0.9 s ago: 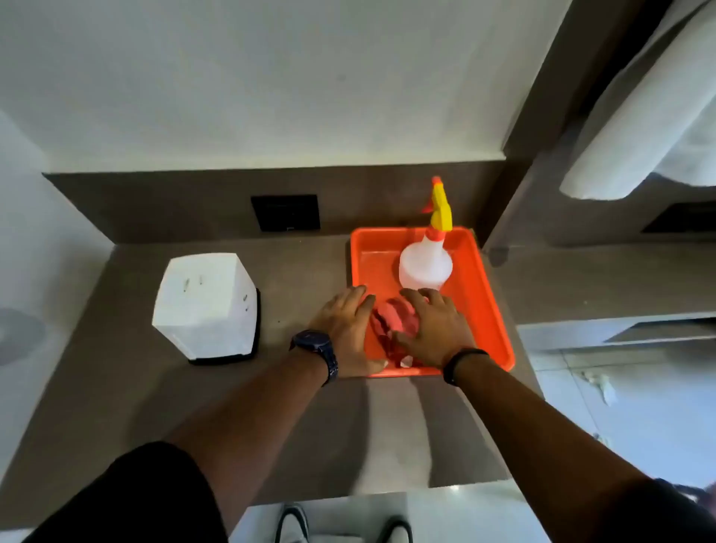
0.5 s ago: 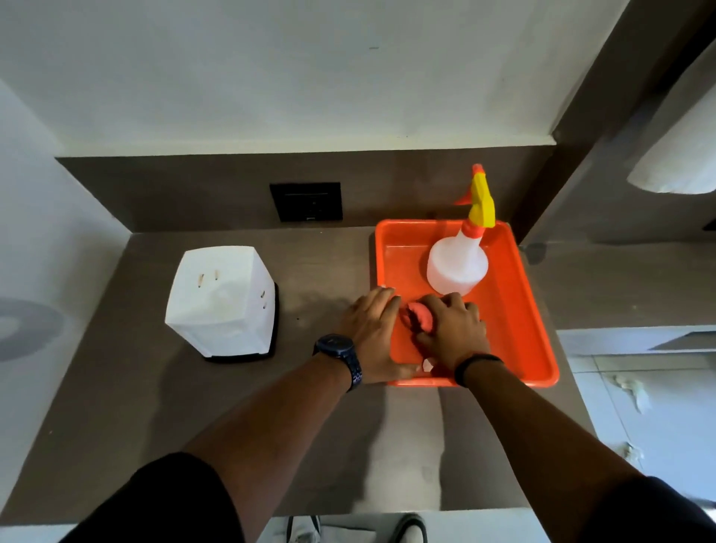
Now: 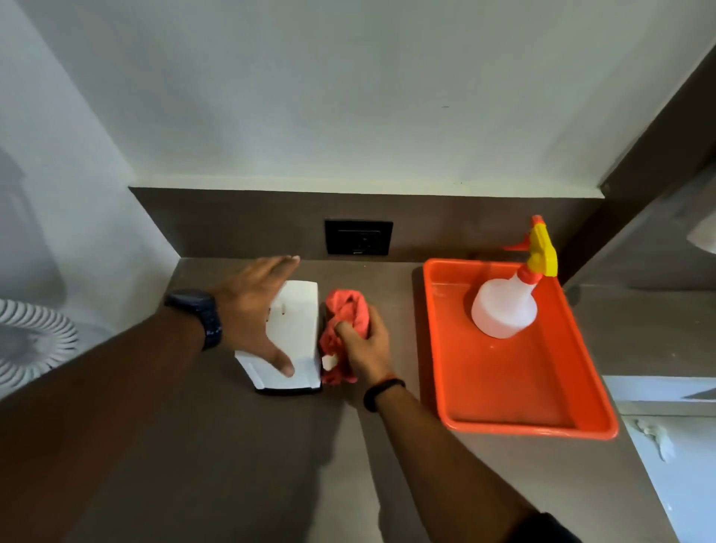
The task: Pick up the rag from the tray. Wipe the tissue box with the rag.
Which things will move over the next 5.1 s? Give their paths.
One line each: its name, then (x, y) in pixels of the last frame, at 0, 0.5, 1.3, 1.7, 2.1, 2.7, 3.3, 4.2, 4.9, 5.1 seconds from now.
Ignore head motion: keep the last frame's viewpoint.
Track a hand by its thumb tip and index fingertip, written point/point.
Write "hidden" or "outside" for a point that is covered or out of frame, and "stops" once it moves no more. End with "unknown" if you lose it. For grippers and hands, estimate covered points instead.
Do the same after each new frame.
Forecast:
red rag: (342, 330) (334, 303) (328, 303) (331, 325) (331, 324) (290, 289) (285, 293) (363, 294) (381, 345) (338, 344)
left hand: (296, 371)/(295, 258) (288, 373)/(295, 278) (289, 373)/(296, 279) (290, 372)/(295, 274) (289, 371)/(295, 274) (278, 371)/(259, 256) (277, 365)/(256, 248) (315, 344)/(263, 273) (286, 386)/(300, 273) (293, 380)/(305, 289)
right hand: (334, 327)/(337, 306) (328, 290)/(325, 289) (323, 289)/(320, 287) (325, 311)/(316, 310) (323, 312)/(320, 310) (288, 278)/(285, 267) (274, 294)/(287, 274) (362, 291)/(361, 280) (387, 333)/(386, 324) (341, 332)/(338, 318)

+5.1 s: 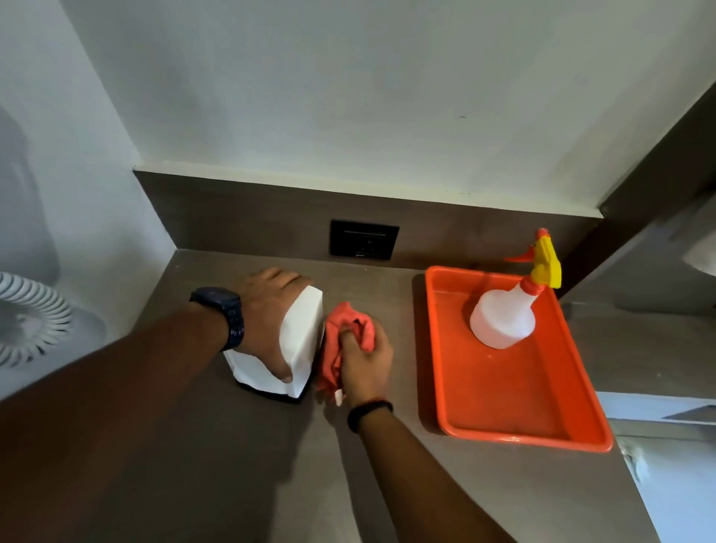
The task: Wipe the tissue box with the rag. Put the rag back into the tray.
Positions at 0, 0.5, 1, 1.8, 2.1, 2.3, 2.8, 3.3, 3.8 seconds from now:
red rag: (341, 344) (320, 323) (320, 309) (314, 352) (320, 328) (313, 325) (315, 298) (409, 323) (462, 375)
left hand: (295, 378)/(310, 287) (301, 376)/(309, 289) (301, 375)/(306, 289) (298, 369)/(297, 277) (298, 370)/(298, 279) (300, 370)/(301, 280) (298, 368)/(301, 282) (304, 372)/(296, 274) (474, 431)/(452, 322)
right hand: (345, 332)/(343, 317) (317, 306)/(311, 297) (317, 294)/(311, 287) (315, 332)/(305, 324) (319, 311)/(307, 307) (311, 309)/(299, 302) (314, 289)/(302, 287) (421, 298)/(410, 289) (453, 380)/(457, 361)

